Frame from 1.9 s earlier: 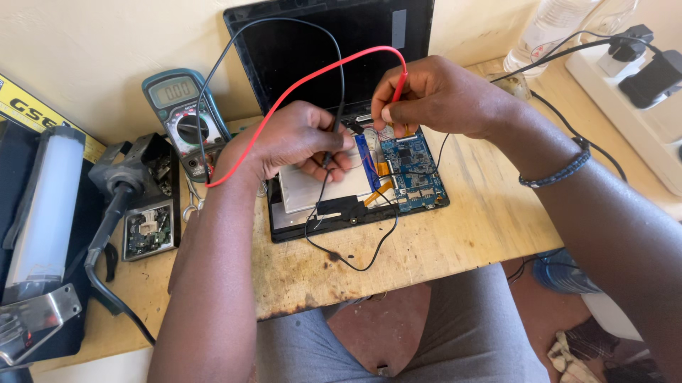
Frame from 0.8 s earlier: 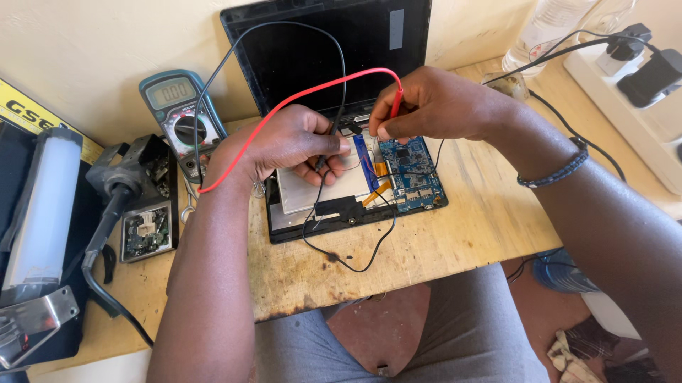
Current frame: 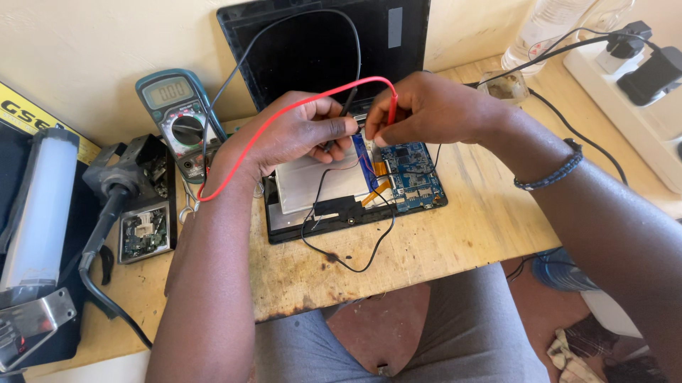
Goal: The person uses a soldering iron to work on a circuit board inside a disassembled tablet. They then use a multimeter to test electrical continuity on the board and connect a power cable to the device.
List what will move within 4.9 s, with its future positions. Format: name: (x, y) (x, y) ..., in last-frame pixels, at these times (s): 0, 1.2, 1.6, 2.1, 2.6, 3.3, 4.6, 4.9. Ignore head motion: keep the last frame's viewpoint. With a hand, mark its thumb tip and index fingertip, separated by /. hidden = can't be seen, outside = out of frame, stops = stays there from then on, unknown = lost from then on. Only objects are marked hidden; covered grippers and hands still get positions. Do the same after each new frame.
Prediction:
red multimeter probe with lead: (392, 111) (381, 59) (297, 53) (110, 230) (214, 248) stops
black multimeter probe with lead: (346, 106) (360, 105) (283, 70) (96, 230) (176, 225) stops
left hand: (353, 123)/(352, 134) (330, 59)/(364, 72) (340, 71)/(352, 89) (365, 91)/(359, 102) (357, 106)/(351, 93) (339, 89)/(334, 91) (336, 85)/(330, 97) (338, 82)/(332, 95)
right hand: (378, 143)/(370, 138) (357, 86)/(357, 84) (286, 50)/(270, 42) (167, 222)/(103, 208) (196, 119)/(194, 112) (184, 125)/(199, 115) (186, 134)/(179, 133) (185, 139)/(174, 134)

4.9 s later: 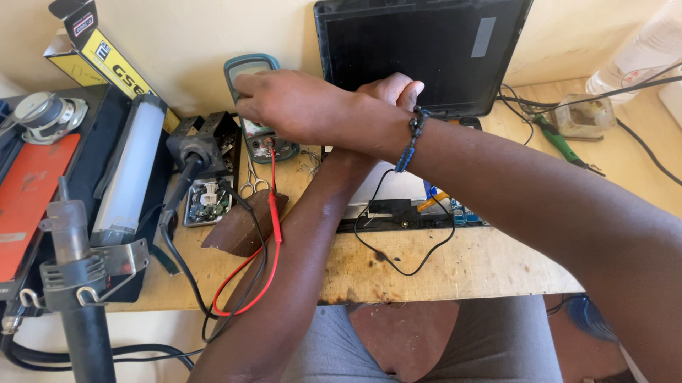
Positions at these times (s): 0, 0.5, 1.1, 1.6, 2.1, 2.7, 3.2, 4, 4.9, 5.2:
red multimeter probe with lead: (275, 217) (275, 217) (275, 217) (275, 217) (275, 217) (275, 217) (275, 217) (294, 262) (234, 329) outside
brown sandpaper piece: (242, 226) (242, 226) (242, 226) (242, 226) (236, 234) (259, 181) (291, 165) (282, 164) stops
left hand: (421, 84)/(409, 95) (417, 78)/(396, 78) (360, 98)/(359, 103) (370, 86)/(360, 101) (373, 82)/(367, 107) (372, 95)/(360, 101) (378, 97)/(373, 84) (388, 84)/(379, 101) (399, 88)/(386, 107) (396, 90)/(387, 107)
right hand: (263, 120)/(255, 114) (278, 74)/(273, 70) (302, 85)/(300, 81) (265, 178)/(256, 172) (258, 208)/(247, 189) (278, 133)/(271, 138) (312, 126)/(301, 127) (296, 246)/(280, 254) (253, 305)/(225, 309) outside

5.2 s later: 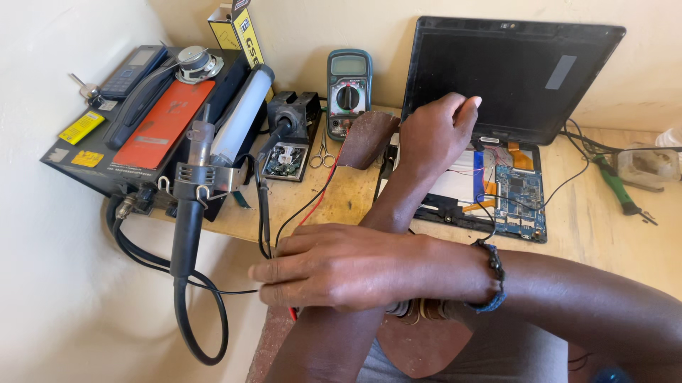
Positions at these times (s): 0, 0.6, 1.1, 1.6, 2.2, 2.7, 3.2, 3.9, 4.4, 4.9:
red multimeter probe with lead: (293, 312) (309, 288) stops
brown sandpaper piece: (367, 138) (360, 145) (326, 150) (306, 194) (318, 191) (312, 205) (308, 199) (302, 198) stops
right hand: (311, 291)/(271, 287) (367, 136)/(375, 116) (346, 140)/(346, 128) (324, 177)/(321, 169) (332, 184)/(321, 163) (335, 206)/(323, 184) (336, 200)/(321, 186) (326, 207)/(342, 201) (327, 209)/(342, 202) (321, 218)/(331, 205)

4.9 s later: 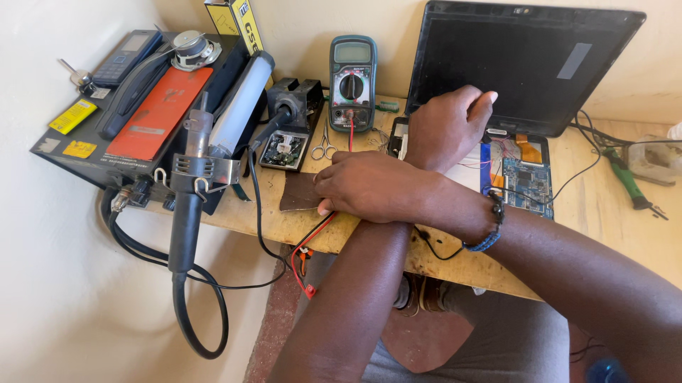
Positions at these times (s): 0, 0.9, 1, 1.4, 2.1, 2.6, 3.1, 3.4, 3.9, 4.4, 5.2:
thin red and black battery wires: hidden hidden hidden hidden hidden (522, 158) (525, 144) (522, 145) (500, 148) (511, 143) (518, 145)
left hand: (495, 96)/(477, 113) (495, 97)/(477, 114) (495, 97)/(478, 113) (495, 96)/(480, 113) (497, 91)/(484, 100) (506, 64)/(498, 79) (508, 135)/(508, 133) (513, 138)/(514, 135) (517, 75)/(494, 88) (501, 130)/(501, 126) (508, 145)/(516, 136)
right hand: (323, 214)/(333, 200) (325, 201)/(321, 180) (327, 198)/(306, 174) (331, 189)/(290, 173) (398, 127)/(381, 115) (597, 89)/(590, 85) (559, 133)/(552, 125) (547, 126)/(545, 117) (534, 106)/(526, 99) (543, 131)/(536, 123) (536, 144)/(534, 139)

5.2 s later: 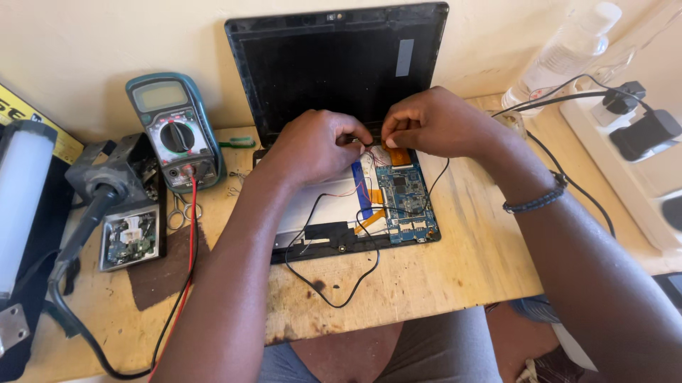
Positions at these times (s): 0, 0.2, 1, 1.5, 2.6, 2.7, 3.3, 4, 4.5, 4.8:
thin red and black battery wires: (374, 148) (372, 146) (366, 144) (364, 141) (368, 142) (370, 138) (363, 138) (358, 132) (351, 139) (354, 149)
left hand: (364, 152)/(370, 140) (365, 153)/(367, 143) (356, 137)/(356, 138) (352, 133)/(355, 135) (364, 142)/(363, 140) (364, 141)/(364, 139) (359, 133)/(360, 134) (351, 123)/(353, 127) (339, 123)/(341, 125) (331, 151)/(331, 152)
right hand: (389, 142)/(386, 137) (386, 142)/(383, 137) (382, 135)/(379, 129) (377, 136)/(375, 131) (376, 120)/(378, 131) (376, 118)/(377, 131) (371, 136)/(370, 128) (370, 132)/(368, 121) (375, 125)/(373, 123) (378, 131)/(375, 133)

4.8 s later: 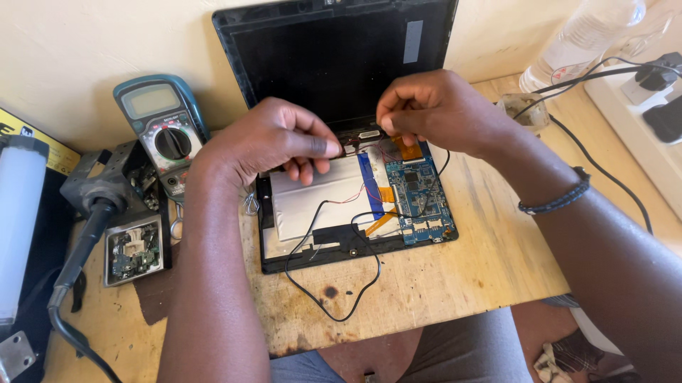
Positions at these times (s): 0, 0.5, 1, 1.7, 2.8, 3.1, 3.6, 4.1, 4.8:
left hand: (335, 150)/(334, 150) (338, 167)/(340, 166) (352, 147)/(361, 134) (349, 142)/(356, 139) (343, 146)/(350, 144) (342, 146)/(349, 144) (366, 127)/(343, 151) (351, 153)/(348, 146) (352, 150)/(352, 145)
right hand: (385, 123)/(382, 125) (393, 159)/(383, 158) (380, 143)/(380, 142) (387, 129)/(384, 126) (386, 145)/(376, 147) (389, 139)/(383, 144) stops

